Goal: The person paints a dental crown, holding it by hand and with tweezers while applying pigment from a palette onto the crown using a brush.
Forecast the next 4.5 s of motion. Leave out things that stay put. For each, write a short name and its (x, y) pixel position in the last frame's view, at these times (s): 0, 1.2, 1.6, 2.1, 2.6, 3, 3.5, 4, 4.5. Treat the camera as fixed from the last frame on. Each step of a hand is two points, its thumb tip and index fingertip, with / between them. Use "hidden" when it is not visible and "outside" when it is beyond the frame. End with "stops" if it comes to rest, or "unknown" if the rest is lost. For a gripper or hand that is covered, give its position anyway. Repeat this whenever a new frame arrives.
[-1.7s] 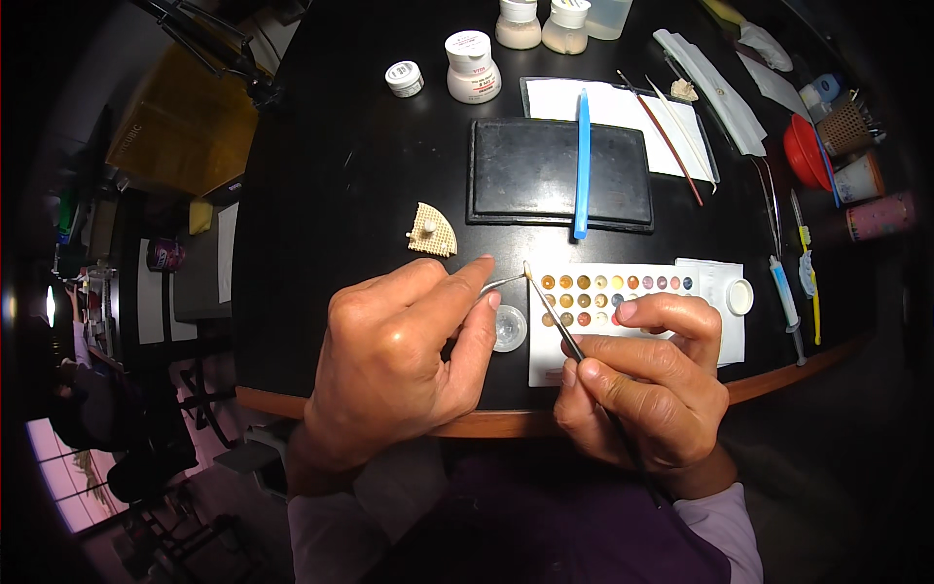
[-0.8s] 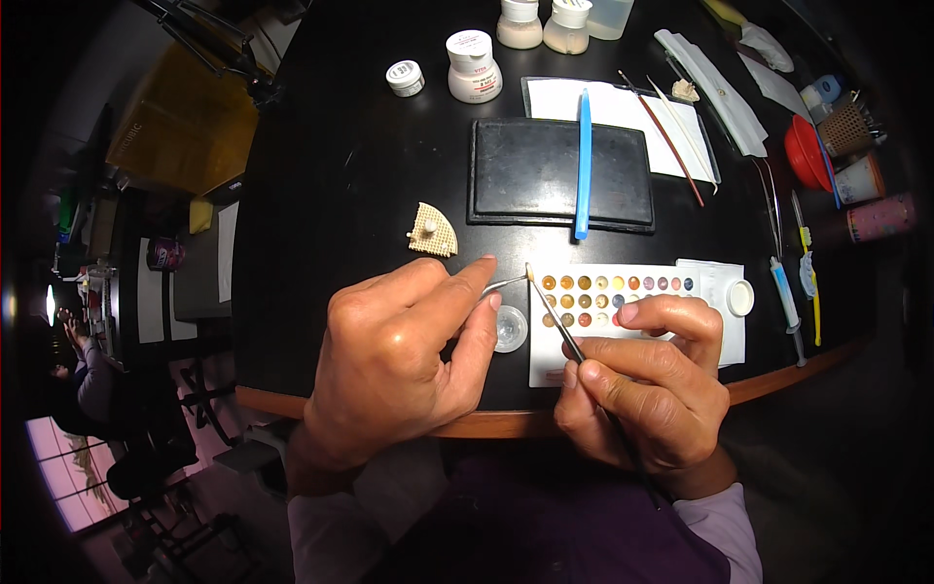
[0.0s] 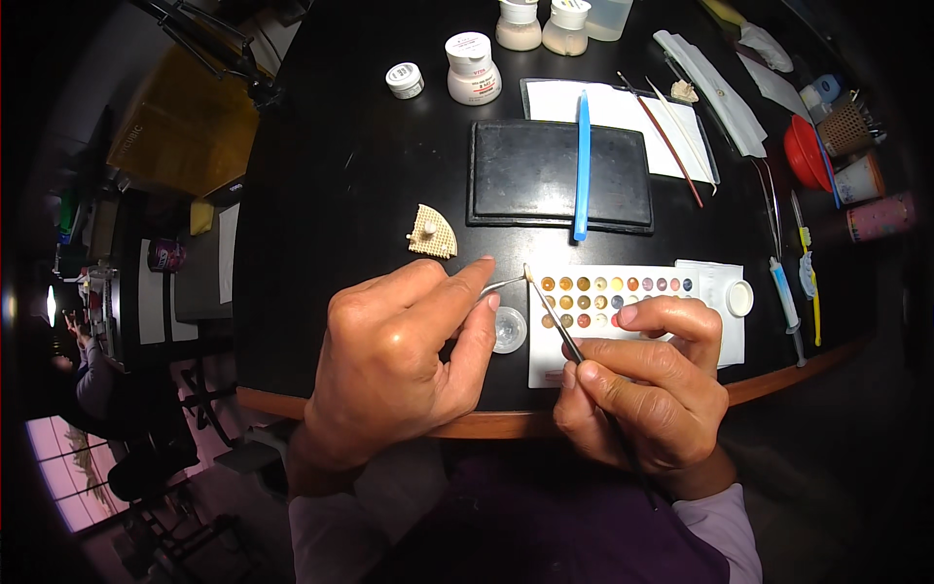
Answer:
thin black paintbrush: (594, 383) (756, 389) (716, 399) (605, 377) (601, 375) (599, 374) (600, 379) (599, 385) (605, 385)
metal tweezers: (479, 296) (442, 294) (467, 300) (478, 306) (480, 305) (481, 304) (480, 304) (479, 304) (478, 314)
small ivory dental crown: (527, 272) (483, 266) (520, 271) (529, 281) stops
left hand: (472, 299)/(488, 263) (451, 286)/(467, 252) (476, 295)/(484, 262) (480, 307)/(496, 273) unknown
right hand: (566, 378)/(579, 373) (721, 379)/(720, 376) (681, 381)/(696, 370) (574, 376)/(580, 360) unknown

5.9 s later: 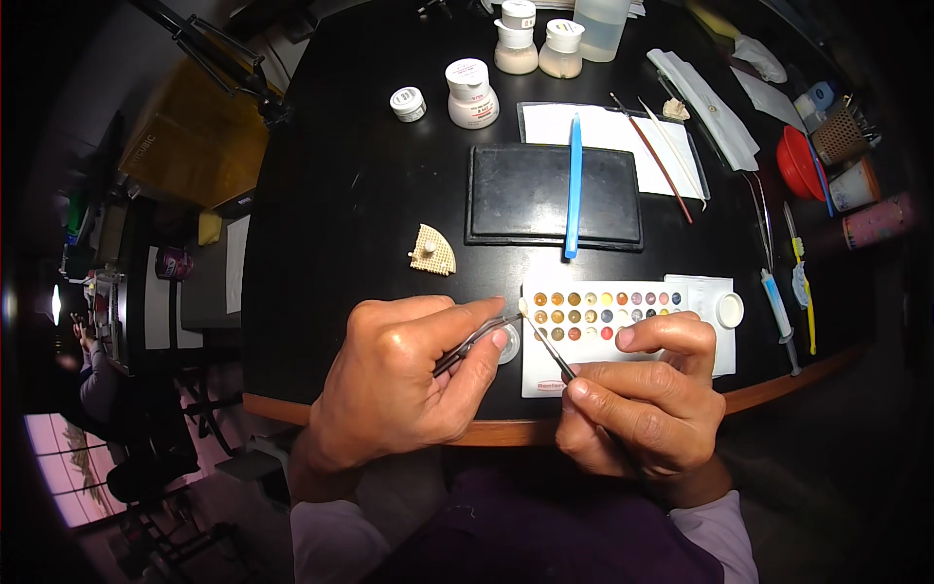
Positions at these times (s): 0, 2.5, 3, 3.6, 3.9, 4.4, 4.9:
thin black paintbrush: (588, 404) (605, 394) (607, 393) (600, 394) stops
right hand: (564, 405)/(567, 389) (576, 384)/(573, 369) (585, 387)/(579, 371) (574, 388)/(572, 371) (574, 388)/(574, 374) unknown

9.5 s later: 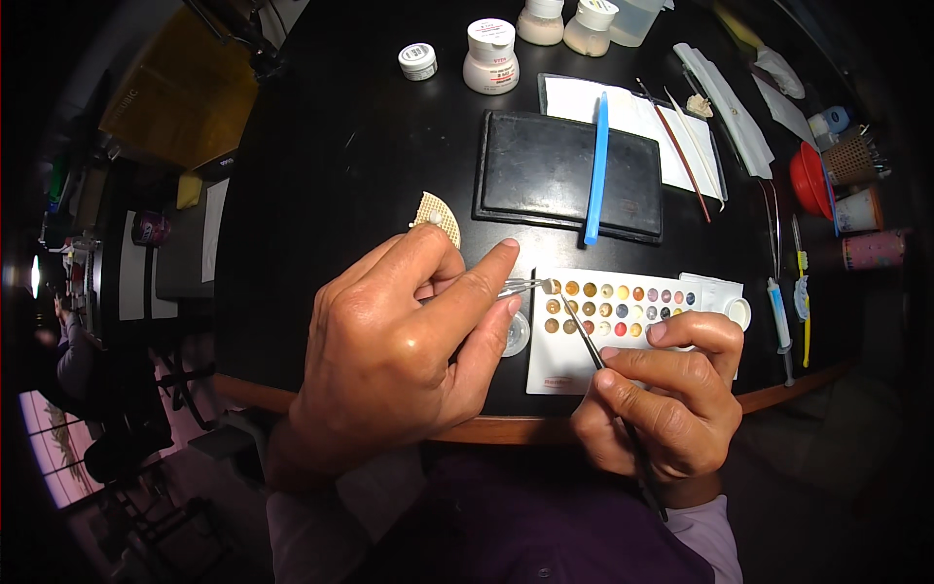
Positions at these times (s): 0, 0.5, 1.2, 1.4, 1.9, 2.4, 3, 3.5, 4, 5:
thin black paintbrush: (620, 401) (615, 404) (616, 395) (618, 396) (622, 407) (663, 406) (674, 394) (669, 414) (627, 414) (622, 410)
metal tweezers: (499, 292) (501, 292) (504, 293) (504, 292) (502, 291) (491, 300) (472, 289) (488, 330) (492, 316) (503, 318)
small ivory dental crown: (549, 286) (550, 286) (551, 286) (550, 285) (548, 284) (536, 294) (495, 255) (520, 308) (527, 286) (534, 290)
right hand: (581, 392)/(591, 380) (581, 396)/(589, 386) (577, 390)/(592, 370) (579, 393)/(593, 375) (588, 394)/(598, 386) (627, 387)/(659, 385) (634, 378)/(660, 366) (629, 408)/(648, 389) (594, 396)/(612, 386) (590, 396)/(602, 395)

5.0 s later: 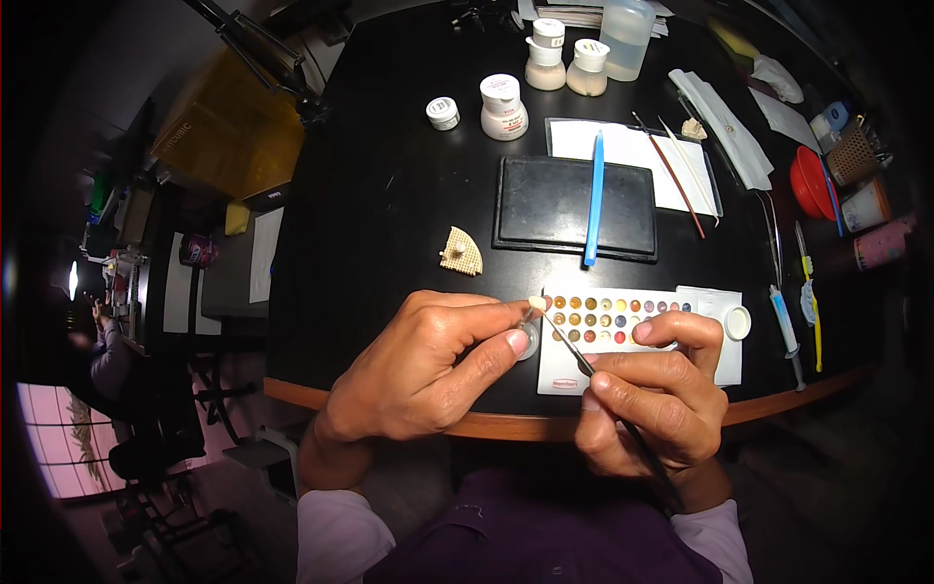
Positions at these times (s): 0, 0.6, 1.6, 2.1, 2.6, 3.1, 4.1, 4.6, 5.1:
thin black paintbrush: (613, 403) (617, 409) (742, 413) (742, 411) (627, 419) (591, 432) stops
metal tweezers: (512, 327) (517, 335) (467, 327) (464, 327) (478, 319) (489, 316) (492, 321) stops
small ivory dental crown: (537, 304) (541, 310) (479, 293) (484, 293) (511, 285) (520, 283) (523, 290) (526, 295) (527, 296)
left hand: (513, 330)/(487, 373) (516, 337)/(501, 371) (493, 341)/(503, 286) (492, 338)/(506, 287) (498, 372)/(507, 321) (500, 367)/(499, 330) stops
right hand: (589, 395)/(590, 386) (594, 399)/(597, 390) (708, 402)/(710, 395) (707, 401)/(710, 392) (595, 402)/(591, 386) (553, 410)/(552, 383) (550, 410)/(536, 384) (549, 412)/(536, 384) (543, 411)/(543, 381)

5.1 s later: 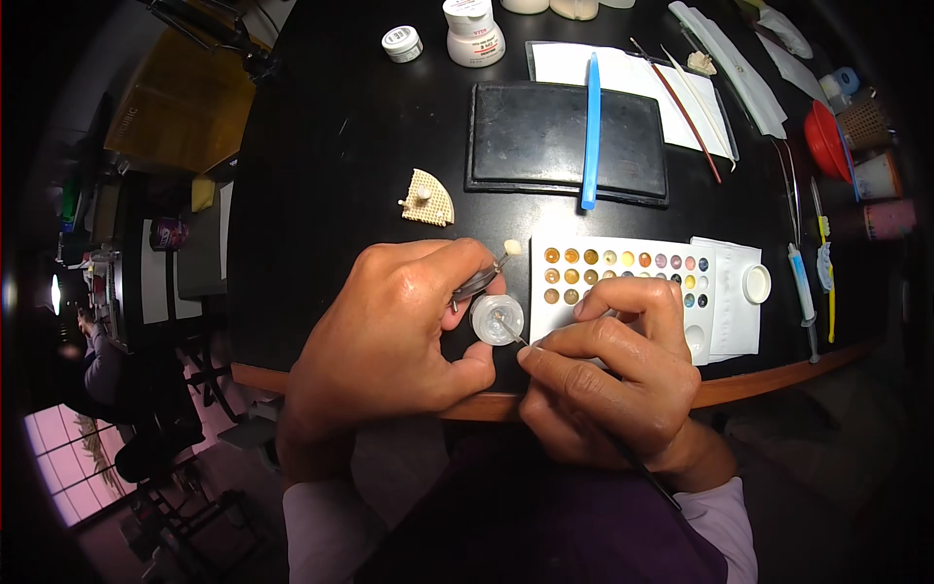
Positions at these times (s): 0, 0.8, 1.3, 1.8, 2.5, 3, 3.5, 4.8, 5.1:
thin black paintbrush: (591, 410) (591, 409) (591, 409) (593, 409) (593, 408) (594, 408) (595, 403) (627, 391) (623, 390)
metal tweezers: (474, 283) (475, 282) (477, 283) (477, 284) (476, 283) (479, 285) (478, 282) (487, 310) (488, 310)
left hand: (478, 339)/(486, 294) (480, 339)/(488, 294) (481, 338)/(489, 293) (480, 338)/(491, 290) (480, 336)/(490, 292) (478, 337)/(490, 290) (480, 336)/(490, 288) (480, 331)/(534, 274) (482, 333)/(533, 275)
right hand: (537, 387)/(536, 353) (539, 394)/(538, 358) (551, 385)/(528, 358) (541, 385)/(536, 355) (548, 384)/(526, 356) (553, 378)/(531, 353) (551, 378)/(530, 358) (575, 359)/(611, 371) (573, 357)/(603, 372)

